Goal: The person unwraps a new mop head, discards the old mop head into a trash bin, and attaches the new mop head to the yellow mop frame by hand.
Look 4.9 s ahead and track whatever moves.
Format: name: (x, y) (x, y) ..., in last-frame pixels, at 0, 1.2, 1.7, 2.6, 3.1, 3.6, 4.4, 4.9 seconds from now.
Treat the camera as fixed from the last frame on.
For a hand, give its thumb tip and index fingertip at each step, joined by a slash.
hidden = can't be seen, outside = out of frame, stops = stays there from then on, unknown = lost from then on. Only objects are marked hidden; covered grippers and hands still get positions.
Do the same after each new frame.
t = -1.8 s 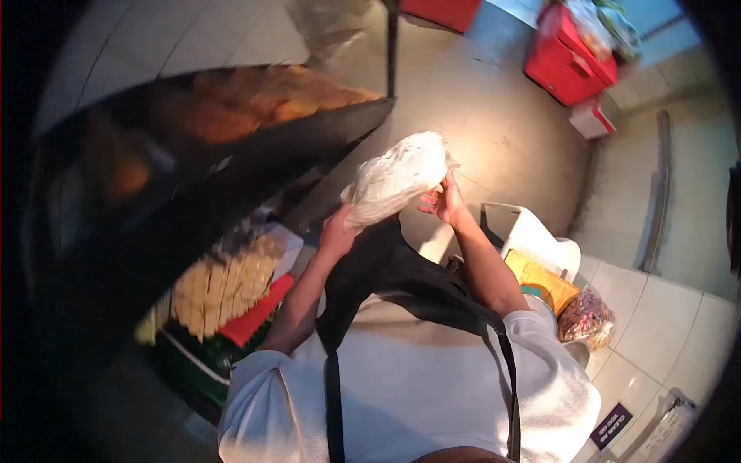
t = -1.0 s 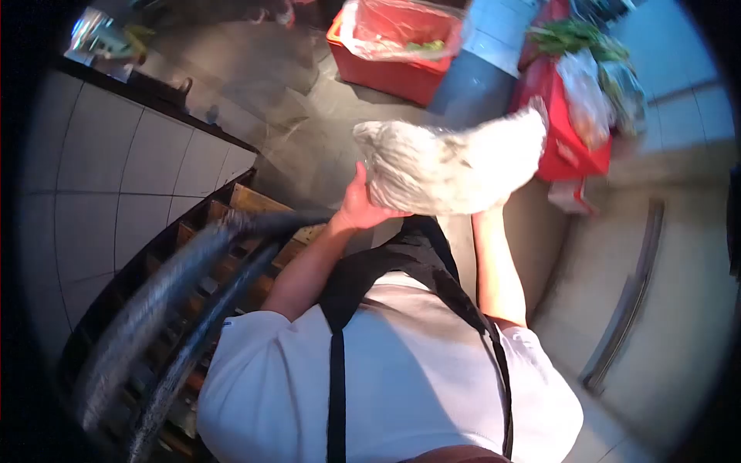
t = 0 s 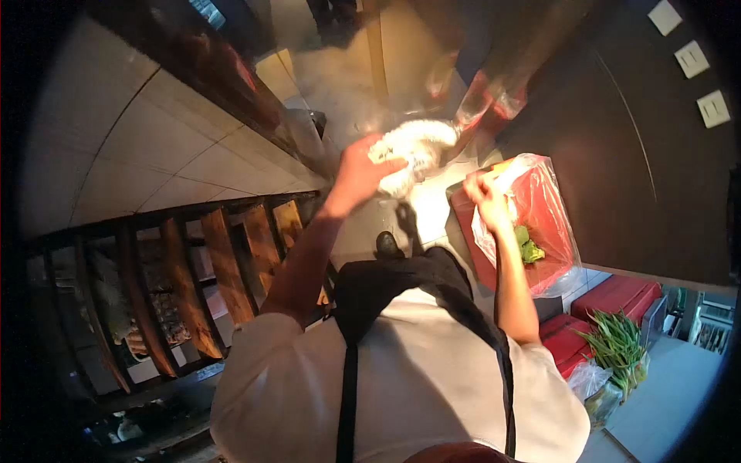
white string mop head: (411, 150) outside outside (186, 19) (153, 35) (148, 40) (134, 37) outside
clear plastic wrapper: (411, 150) outside outside (180, 12) (149, 30) (145, 34) (130, 33) (163, 27)
left hand: (403, 163)/(395, 147) outside outside (185, 18)/(185, 21) (151, 38)/(154, 38) (141, 53)/(143, 55) (129, 40)/(131, 39) (152, 42)/(156, 41)
right hand: (465, 186)/(466, 184) outside outside (186, 19)/(187, 19) (153, 35)/(153, 35) (141, 37)/(145, 35) (136, 34)/(137, 31) outside

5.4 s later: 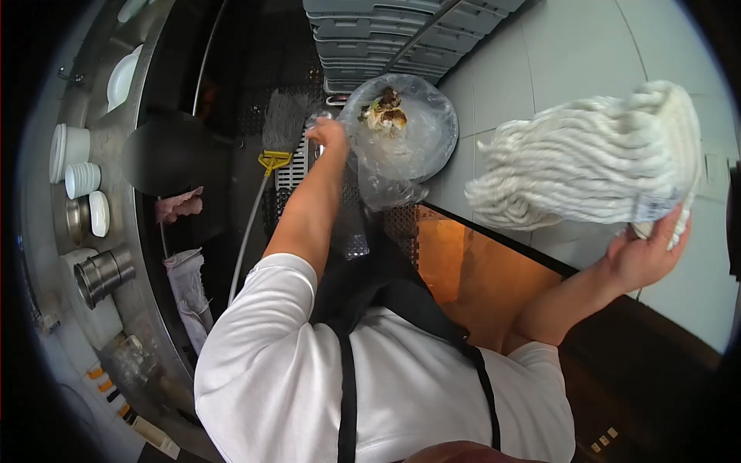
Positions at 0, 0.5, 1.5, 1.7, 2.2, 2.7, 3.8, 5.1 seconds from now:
white string mop head: (591, 162) (483, 84) (260, 141) (250, 210) (251, 244) (290, 184) (277, 208) (228, 58)
clear plastic wrapper: (373, 179) (399, 142) (378, 140) (384, 145) (379, 128) stops
mop handle with yellow frame: (274, 160) (274, 160) (274, 160) (274, 160) (274, 160) (274, 160) (259, 117) outside
gray string mop head: (285, 120) (285, 120) (285, 120) (285, 120) (285, 120) (285, 120) (220, 112) hidden
left hand: (319, 119)/(318, 128) (422, 94)/(396, 47) (239, 154)/(229, 136) (230, 224)/(223, 210) (251, 248)/(243, 239) (274, 255)/(265, 242) (244, 233)/(246, 235) (234, 170)/(229, 169)
right hand: (672, 204)/(678, 194) (533, 85)/(538, 75) (375, 185)/(374, 163) (386, 169)/(385, 164) (342, 148)/(348, 121) (279, 170)/(273, 167) (286, 177)/(283, 191) (213, 41)/(215, 42)

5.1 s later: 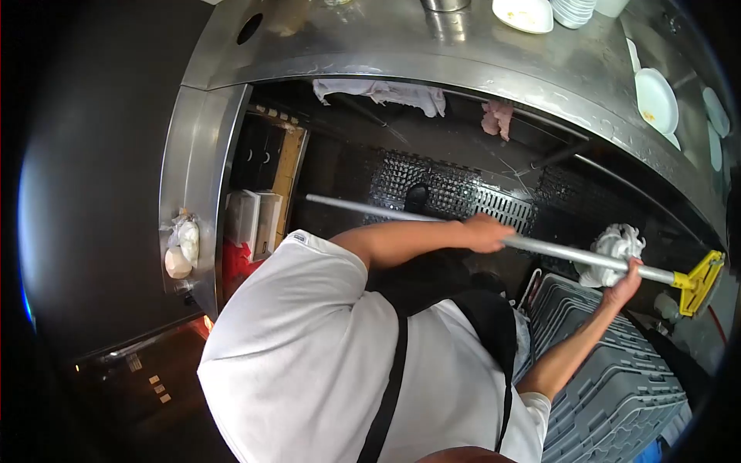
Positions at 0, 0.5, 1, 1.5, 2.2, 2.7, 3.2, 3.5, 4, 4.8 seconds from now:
white string mop head: (610, 252) (530, 194) (459, 232) (498, 370) (654, 378) (603, 54) (593, 78) stops
mop handle with yellow frame: (698, 282) (610, 246) (543, 233) (552, 214) (559, 265) (545, 275) (551, 276) (546, 257) (543, 267) (526, 274)
gray string mop head: hidden (661, 255) (593, 241) (597, 263) (586, 281) (581, 264) (587, 286) (584, 286) (575, 288) (562, 288)
left hand: (500, 248)/(504, 239) (583, 238)/(581, 226) (528, 214)/(514, 214) (543, 236)/(527, 239) (524, 262)/(525, 248) (514, 253)/(512, 239) (522, 260)/(526, 257) (528, 254)/(516, 253) (540, 263)/(541, 264) (553, 240)/(566, 230)
right hand: (631, 258)/(631, 254) (532, 209)/(540, 209) (481, 243)/(478, 247) (516, 413)/(512, 404) unknown

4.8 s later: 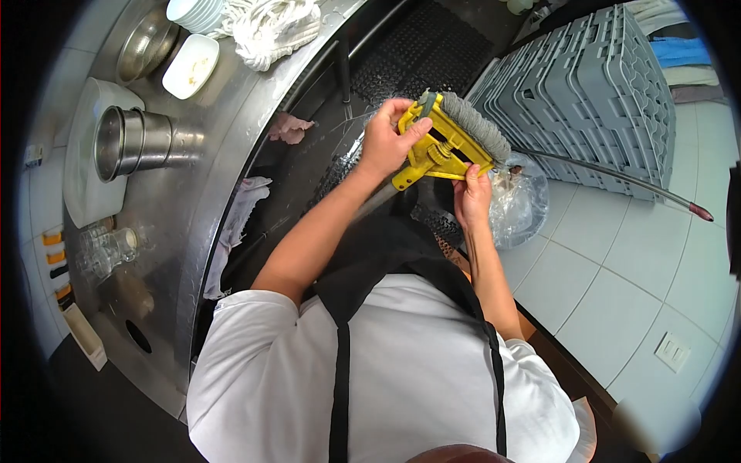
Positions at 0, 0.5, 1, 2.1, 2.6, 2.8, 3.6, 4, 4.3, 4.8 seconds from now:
mop handle with yellow frame: (445, 145) (442, 150) (439, 148) (437, 148) (436, 151) (434, 151) (430, 153) (427, 155) stops
gray string mop head: (476, 125) (475, 128) (467, 128) (465, 127) (465, 130) (465, 130) (458, 133) (455, 134) (452, 136) (451, 140)
left hand: (426, 124)/(419, 106) (421, 99)/(423, 95) (417, 94)/(420, 93) (417, 112)/(417, 91) (419, 110)/(417, 92) (412, 138)/(413, 116) (427, 170)/(423, 146) (429, 173)/(421, 150) (429, 174)/(409, 135) (421, 169)/(422, 147)
right hand: (477, 163)/(465, 159) (473, 170)/(460, 167) (465, 172)/(454, 165) (464, 170)/(454, 164) (464, 173)/(454, 167) (465, 173)/(454, 167) (458, 170)/(449, 162) (458, 171)/(448, 164) (451, 176)/(442, 169) (445, 182)/(440, 173)

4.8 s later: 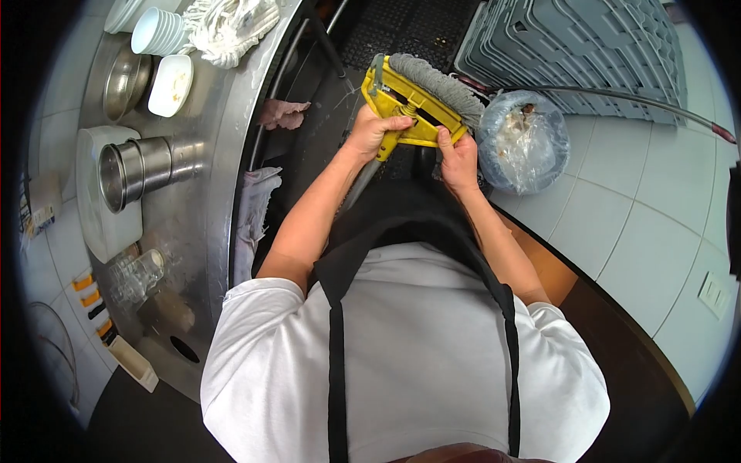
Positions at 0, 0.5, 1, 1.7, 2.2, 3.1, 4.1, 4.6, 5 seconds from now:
mop handle with yellow frame: (411, 109) (408, 113) (404, 113) (405, 112) (404, 112) (403, 115) (404, 118) stops
gray string mop head: (437, 83) (432, 87) (429, 86) (430, 88) (427, 87) (427, 90) stops
left hand: (410, 120)/(409, 97) (404, 130)/(407, 107) (402, 131)/(400, 108) (403, 131)/(403, 107) (397, 124)/(398, 100) (393, 122)/(396, 101) (399, 130)/(402, 107) (390, 130)/(395, 106) (397, 136)/(398, 110)
right hand: (441, 128)/(434, 121) (440, 127)/(434, 119) (436, 126)/(433, 116) (434, 129)/(432, 117) (434, 128)/(429, 118) (432, 127)/(426, 121) (431, 132)/(426, 127) (428, 138)/(423, 124) (425, 142)/(419, 128)

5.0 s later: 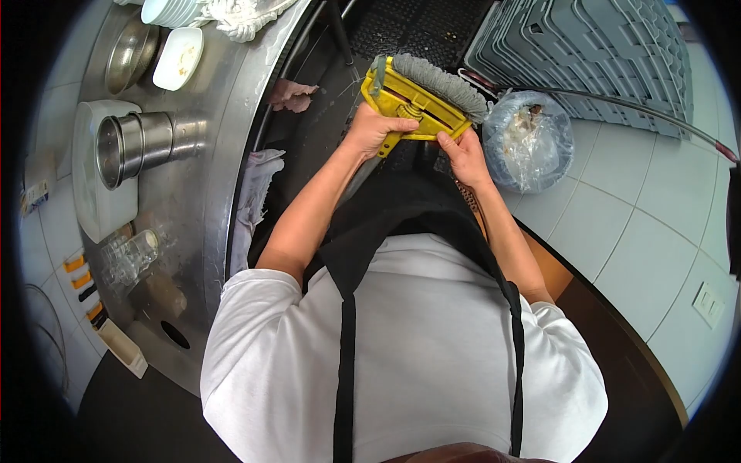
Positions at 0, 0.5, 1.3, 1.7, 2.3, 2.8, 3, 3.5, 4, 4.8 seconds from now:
mop handle with yellow frame: (415, 105) (411, 106) (410, 107) (410, 107) (410, 109) (410, 110) (407, 110) (396, 86) (401, 83) (416, 96)
gray string mop head: (441, 82) (435, 82) (434, 82) (435, 83) (436, 85) (436, 86) (432, 82) (428, 54) (417, 42) (433, 67)
left hand: (413, 123)/(415, 97) (410, 122)/(410, 93) (402, 118)/(405, 93) (400, 114)/(405, 90) (411, 119)/(414, 94) (409, 116)/(410, 94) (399, 99)/(403, 85) (381, 68)/(396, 62) (384, 60)/(402, 58) (411, 89)/(403, 73)
right hand: (440, 131)/(434, 117) (437, 133)/(431, 119) (436, 131)/(429, 122) (436, 133)/(430, 123) (437, 134)/(431, 121) (449, 129)/(436, 120) (481, 104)/(448, 98) (469, 64)/(481, 95) (437, 36)/(459, 46) (475, 64)/(493, 82)

